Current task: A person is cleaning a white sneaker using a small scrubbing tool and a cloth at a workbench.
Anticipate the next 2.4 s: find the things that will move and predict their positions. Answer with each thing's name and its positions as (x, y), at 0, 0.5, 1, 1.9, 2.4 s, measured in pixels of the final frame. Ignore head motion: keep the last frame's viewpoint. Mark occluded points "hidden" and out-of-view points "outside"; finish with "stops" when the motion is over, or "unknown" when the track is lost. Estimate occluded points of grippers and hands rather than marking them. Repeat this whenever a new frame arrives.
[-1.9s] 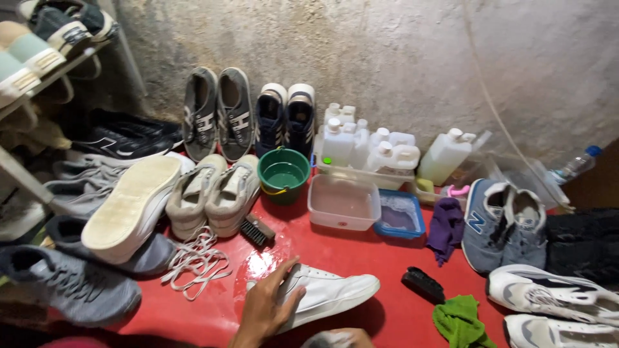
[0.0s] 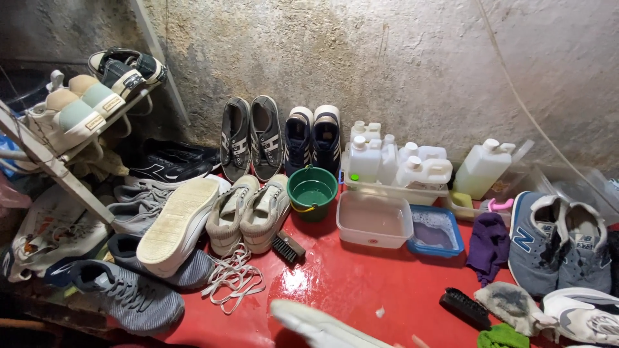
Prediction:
white sneaker: hidden (343, 320) (354, 317) (356, 319) (357, 323)

